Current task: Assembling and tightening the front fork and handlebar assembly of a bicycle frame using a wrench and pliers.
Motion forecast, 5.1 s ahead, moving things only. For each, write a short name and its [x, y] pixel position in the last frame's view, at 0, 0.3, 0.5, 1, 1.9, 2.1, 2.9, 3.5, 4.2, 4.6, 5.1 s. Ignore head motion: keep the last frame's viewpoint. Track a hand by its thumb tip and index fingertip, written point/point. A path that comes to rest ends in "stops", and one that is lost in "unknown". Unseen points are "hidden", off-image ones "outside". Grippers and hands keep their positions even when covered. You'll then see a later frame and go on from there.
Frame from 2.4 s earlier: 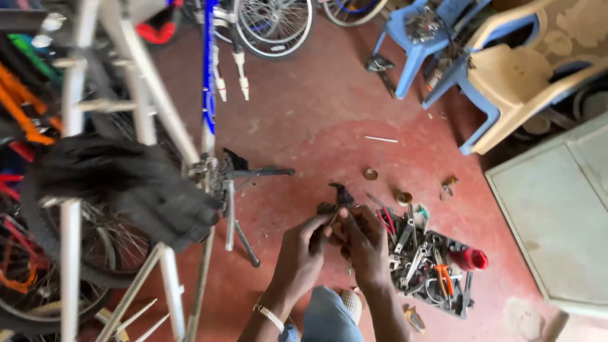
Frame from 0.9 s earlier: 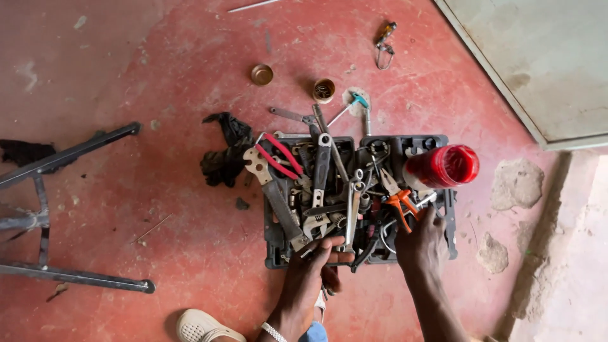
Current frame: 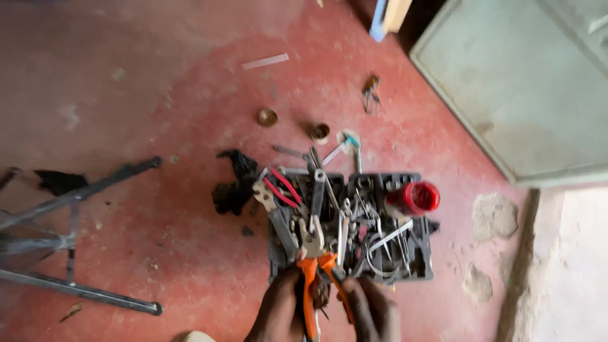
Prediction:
orange-handled pliers: [316, 266] [248, 322] outside outside [311, 213] [312, 210] [327, 249] hidden hidden hidden hidden
small steel wrench: hidden hidden hidden hidden [296, 224] [299, 219] [319, 191] outside hidden hidden outside
left hand: [299, 263]/[319, 268] [254, 311]/[272, 298] outside outside [313, 223]/[308, 227] [312, 209]/[306, 204] [343, 195]/[342, 194] outside outside outside unknown
right hand: [347, 290]/[339, 301] outside outside outside [347, 179]/[362, 175] [346, 180]/[361, 185] [338, 213]/[339, 213] outside unknown

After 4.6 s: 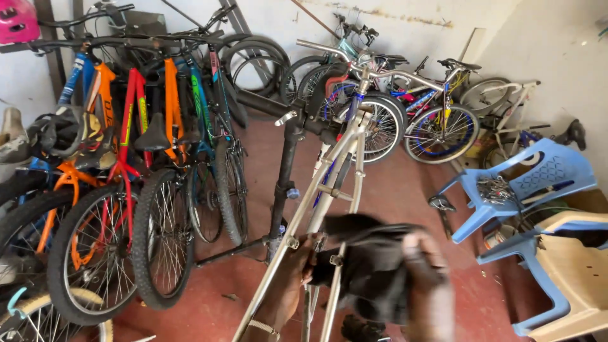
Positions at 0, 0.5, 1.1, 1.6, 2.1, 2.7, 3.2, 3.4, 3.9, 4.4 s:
small steel wrench: hidden [321, 239] [324, 221] [319, 210] [323, 199] [326, 199] [333, 195] [336, 192] [340, 190] [342, 186]
steel combination wrench: hidden hidden [382, 279] [384, 239] [362, 257] [361, 185] [358, 187] [360, 187] [355, 180] [357, 196]
black cloth rag: [372, 264] [365, 242] [335, 278] stops
silver and blue bicycle frame: [336, 194] [335, 198] [333, 189] [334, 180] [339, 169] [341, 173] [344, 171] [345, 169] [351, 167] [350, 164]
left hand: [308, 244]/[319, 245] [313, 216]/[321, 214] [324, 197]/[332, 201] [318, 191]/[322, 191] [326, 180]/[328, 183] [320, 178]/[333, 187] [322, 170]/[334, 192] [325, 166]/[336, 188] [335, 164]/[340, 189] [341, 169]/[343, 174]
right hand: [411, 243]/[399, 240] [366, 230]/[361, 225] [393, 241]/[381, 238] [407, 221]/[398, 220] [386, 228]/[374, 228] [374, 191]/[379, 183] [369, 194]/[369, 210] [370, 191]/[362, 214] [359, 184]/[353, 206] [364, 212]/[353, 230]

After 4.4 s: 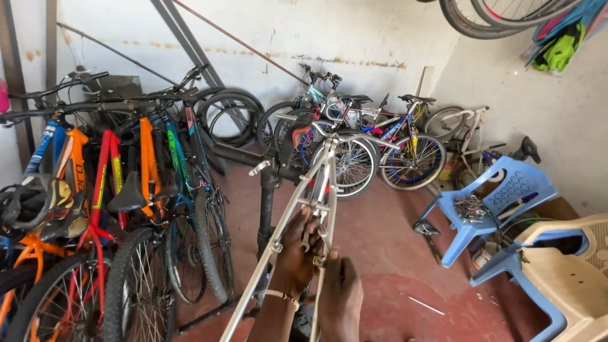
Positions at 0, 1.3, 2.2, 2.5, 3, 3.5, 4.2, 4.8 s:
small steel wrench: [309, 229] [313, 225] [315, 221] [315, 225] [314, 226] hidden hidden [303, 199]
steel combination wrench: [325, 237] [325, 208] [334, 201] [334, 200] [332, 196] [336, 191] stops
silver and blue bicycle frame: [314, 205] [318, 199] [318, 198] [319, 198] [317, 196] [322, 194] stops
left hand: [306, 211]/[309, 217] [309, 204]/[309, 215] [308, 200]/[305, 222] [307, 198]/[306, 226] [307, 197]/[308, 221] [322, 236]/[333, 233] [300, 209]/[315, 218] [302, 195]/[307, 197]
right hand: [334, 254]/[325, 274] [334, 212]/[329, 239] [343, 207]/[351, 219] [345, 204]/[354, 219] [344, 198]/[346, 208] [350, 168]/[350, 181] [348, 176]/[352, 191] [340, 184]/[347, 193]

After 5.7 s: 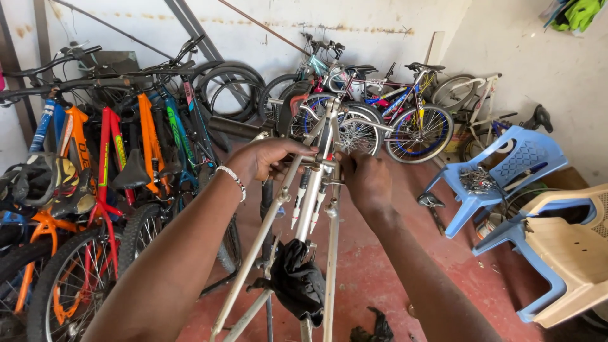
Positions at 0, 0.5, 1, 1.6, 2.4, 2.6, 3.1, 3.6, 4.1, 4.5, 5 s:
small steel wrench: [309, 160] [307, 160] [310, 161] [303, 188] [303, 200] [302, 201] [302, 203] [301, 191] [301, 179] [300, 169] [296, 164]
steel combination wrench: [333, 162] [334, 161] [339, 166] [335, 201] [317, 200] [318, 202] [317, 203] [333, 204] [349, 204] [352, 186] [346, 183]
left hand: [313, 152]/[307, 161] [314, 151]/[310, 154] [311, 154]/[312, 156] [294, 154]/[308, 179] [309, 177]/[308, 171] [309, 178]/[308, 173] [307, 183]/[305, 177] [314, 184]/[311, 181] [301, 175]/[307, 172] [294, 169]/[297, 164] [300, 144]/[297, 158]
right hand: [339, 157]/[347, 174] [339, 152]/[346, 167] [350, 157]/[351, 176] [343, 186]/[338, 185] [310, 188]/[317, 190] [314, 186]/[321, 189] [309, 194]/[316, 193] [310, 198]/[317, 195] [339, 198]/[339, 200] [345, 184]/[345, 195] [339, 189]/[342, 199]

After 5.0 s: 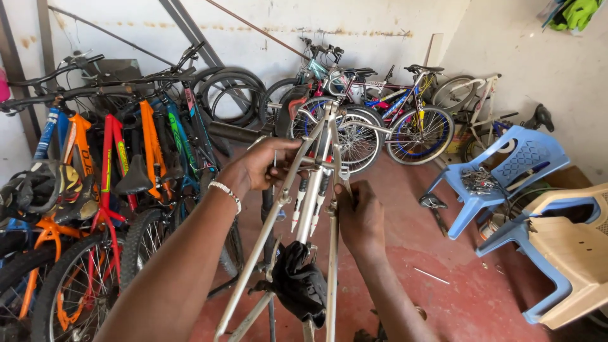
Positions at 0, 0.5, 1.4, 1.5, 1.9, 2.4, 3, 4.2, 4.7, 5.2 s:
small steel wrench: [296, 165] [307, 166] [306, 164] [306, 165] [307, 168] [310, 163] [303, 166] [305, 177] [312, 184] [320, 192]
steel combination wrench: [346, 182] [346, 187] [347, 198] [340, 195] [323, 186] [323, 184] [317, 187] [323, 192] [353, 194] [358, 183]
silver and blue bicycle frame: [318, 162] [319, 165] [317, 165] [318, 166] [317, 168] [321, 164] [315, 168] [317, 174] stops
left hand: [301, 145]/[297, 159] [311, 156]/[304, 162] [309, 157]/[302, 160] [309, 156]/[302, 160] [316, 155]/[309, 168] [311, 141]/[290, 171] [299, 146]/[288, 169] [308, 158]/[306, 179] [310, 160]/[314, 176] [310, 191]/[311, 190]
right hand: [339, 189]/[342, 199] [339, 188]/[344, 201] [344, 199]/[330, 202] [333, 196]/[320, 191] [310, 178]/[308, 170] [317, 169]/[309, 177] [325, 177]/[312, 177] [331, 188]/[312, 181] [348, 188]/[331, 203] [356, 183]/[357, 190]

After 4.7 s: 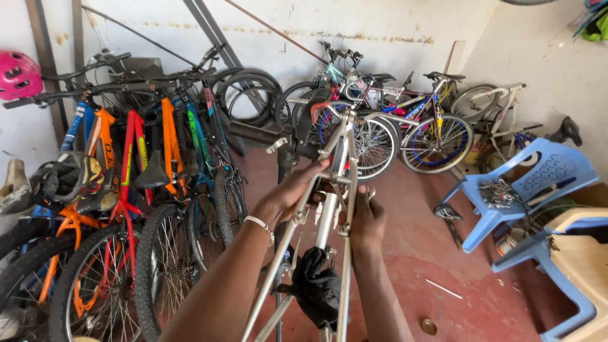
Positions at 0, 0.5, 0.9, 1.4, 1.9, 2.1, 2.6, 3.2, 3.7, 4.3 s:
small steel wrench: [328, 183] [336, 191] [340, 193] [332, 183] [339, 195] [336, 195] [342, 202] stops
steel combination wrench: [369, 194] [374, 183] [347, 179] [341, 176] [374, 158] [362, 165] [348, 187] [378, 190] [357, 186] [345, 191]
left hand: [328, 158]/[330, 175] [326, 189]/[327, 188] [325, 190]/[336, 189] [329, 190]/[338, 187] [329, 194]/[331, 191] [331, 194]/[329, 191] [328, 203]/[332, 198] [325, 202]/[333, 196] stops
right hand: [364, 188]/[346, 203] [373, 183]/[374, 190] [352, 174]/[352, 194] [347, 181]/[353, 194] [392, 136]/[388, 155] [379, 139]/[374, 166] [355, 184]/[366, 199] [381, 186]/[374, 190] [363, 181]/[367, 181] [346, 196]/[354, 218]

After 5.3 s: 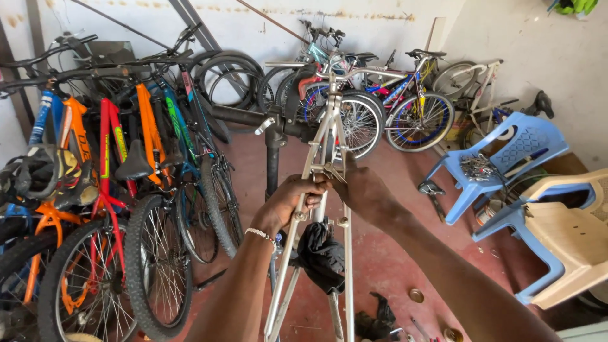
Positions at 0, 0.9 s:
left hand: [322, 193]/[324, 187] [311, 146]/[328, 174]
right hand: [331, 182]/[352, 156] [345, 167]/[348, 177]

